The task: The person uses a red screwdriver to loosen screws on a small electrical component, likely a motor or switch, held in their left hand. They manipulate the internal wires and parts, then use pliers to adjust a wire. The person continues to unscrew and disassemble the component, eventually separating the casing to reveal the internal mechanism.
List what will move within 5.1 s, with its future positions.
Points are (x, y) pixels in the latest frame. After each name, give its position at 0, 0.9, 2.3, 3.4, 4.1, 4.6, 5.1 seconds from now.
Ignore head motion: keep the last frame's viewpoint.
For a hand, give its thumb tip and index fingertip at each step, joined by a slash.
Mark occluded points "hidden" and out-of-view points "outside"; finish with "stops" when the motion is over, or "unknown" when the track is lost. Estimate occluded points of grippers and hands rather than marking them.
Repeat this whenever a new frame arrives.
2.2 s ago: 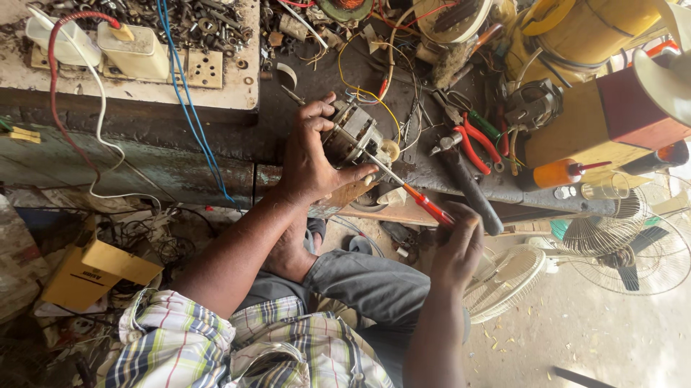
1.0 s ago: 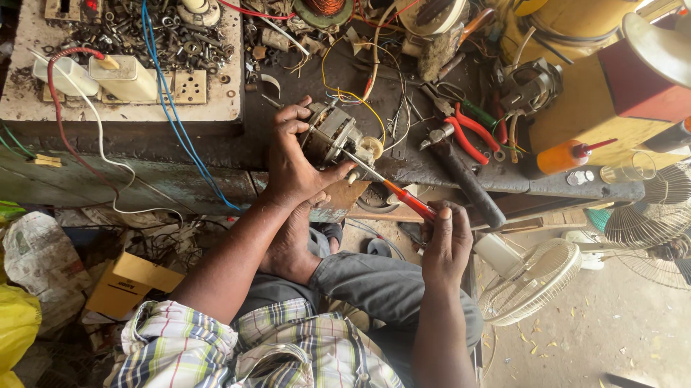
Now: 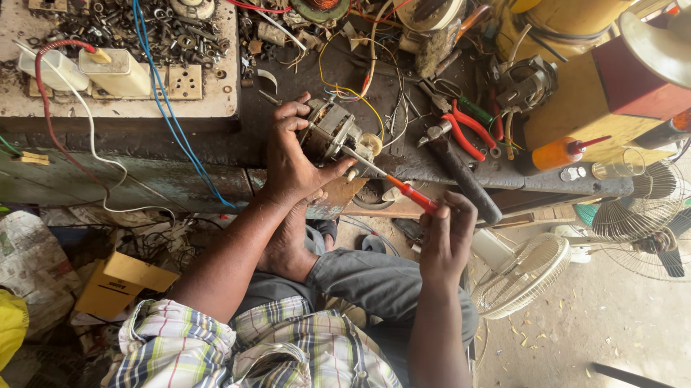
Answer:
small metal fan motor with gearbox: (331, 130) (332, 131) (346, 131) (360, 137) stops
red-handled screwdriver: (402, 186) (400, 188) (453, 156) (462, 100) stops
left hand: (355, 157)/(306, 122) (355, 159)/(309, 119) (348, 157)/(356, 136) (352, 156)/(364, 140) (349, 155)/(356, 128) (348, 155)/(355, 138) (353, 152)/(355, 147)
right hand: (441, 207)/(445, 195) (441, 206)/(438, 191) (476, 194)/(481, 180) (449, 131)/(456, 120) stops

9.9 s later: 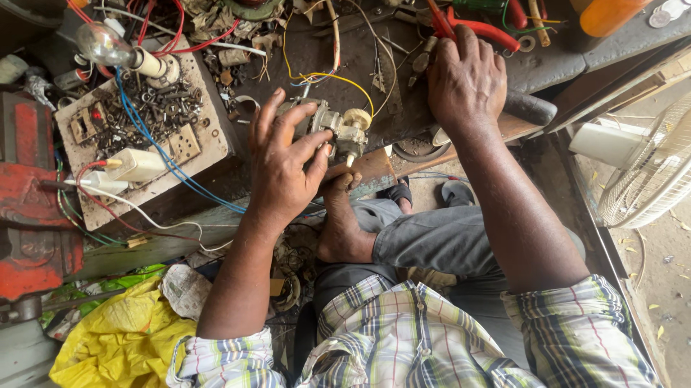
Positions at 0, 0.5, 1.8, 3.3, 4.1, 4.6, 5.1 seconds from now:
small metal fan motor with gearbox: (325, 126) (324, 125) (319, 127) (301, 134) (304, 139) (303, 139) (310, 139)
red-handled screwdriver: (438, 19) (439, 16) (436, 13) (392, 48) stops
left hand: (329, 148)/(327, 136) (330, 147)/(330, 140) (328, 145)/(321, 140) (334, 170)/(274, 115) (338, 173)/(270, 115) (337, 171)/(272, 116) (338, 174)/(277, 117)
right hand: (436, 61)/(444, 43) (438, 57)/(447, 41) (438, 54)/(446, 36) (327, 152)/(325, 142) (328, 155)/(330, 139) (329, 161)/(327, 145) (359, 159)/(362, 151)

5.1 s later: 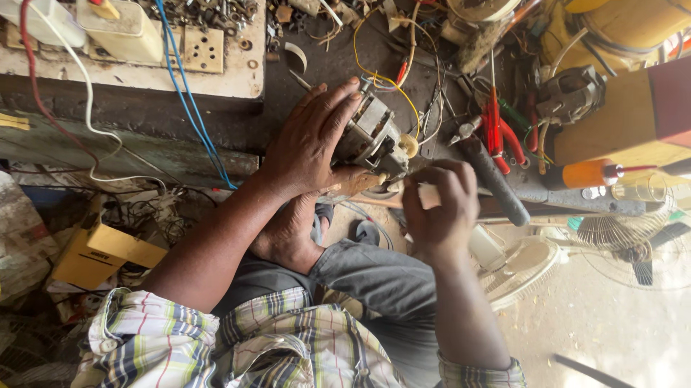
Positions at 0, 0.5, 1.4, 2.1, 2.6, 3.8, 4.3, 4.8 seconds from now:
small metal fan motor with gearbox: (369, 131) (370, 130) (387, 139) (385, 139) (386, 142) (391, 146) stops
red-handled screwdriver: (493, 108) (500, 101) (458, 199) (452, 189) stops
left hand: (368, 176)/(356, 93) (364, 168)/(364, 98) (405, 170)/(422, 82) (396, 183)/(422, 99) (397, 185)/(424, 105) (396, 186)/(425, 104) unknown
right hand: (410, 179)/(420, 174) (464, 113)/(483, 105) (446, 223)/(455, 212) (441, 212)/(452, 198) (442, 213)/(454, 197) (442, 200)/(447, 196) (456, 200)/(487, 189) (482, 203)/(467, 208)

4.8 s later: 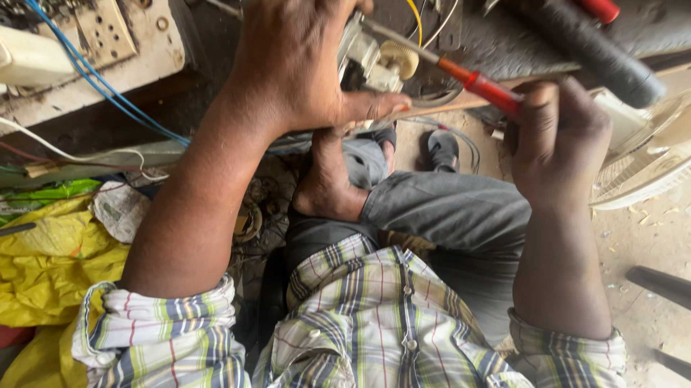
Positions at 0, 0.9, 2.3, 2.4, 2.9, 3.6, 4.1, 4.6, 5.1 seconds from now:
small metal fan motor with gearbox: (354, 54) (353, 45) (349, 47) (349, 45) (346, 48) (337, 58) stops
left hand: (384, 108)/(357, 1) (397, 112)/outside (391, 112)/outside (387, 111)/outside (388, 115)/outside (388, 113)/outside (387, 111)/outside (383, 109)/outside (385, 110)/outside
right hand: (535, 87)/(517, 100) (523, 91)/(568, 56) (528, 98)/(549, 79) (519, 115)/(556, 91) (514, 113)/(547, 92) (499, 111)/(542, 66) (509, 117)/(544, 79) (521, 105)/(549, 80) (513, 95)/(536, 80)

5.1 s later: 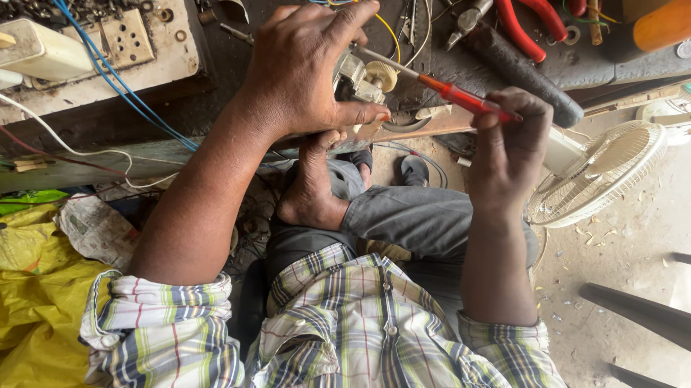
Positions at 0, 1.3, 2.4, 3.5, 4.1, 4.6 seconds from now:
right hand: (485, 112)/(501, 101) (477, 122)/(509, 92) (484, 118)/(513, 89) (493, 121)/(518, 89) (486, 114)/(512, 83) (481, 112)/(510, 81)

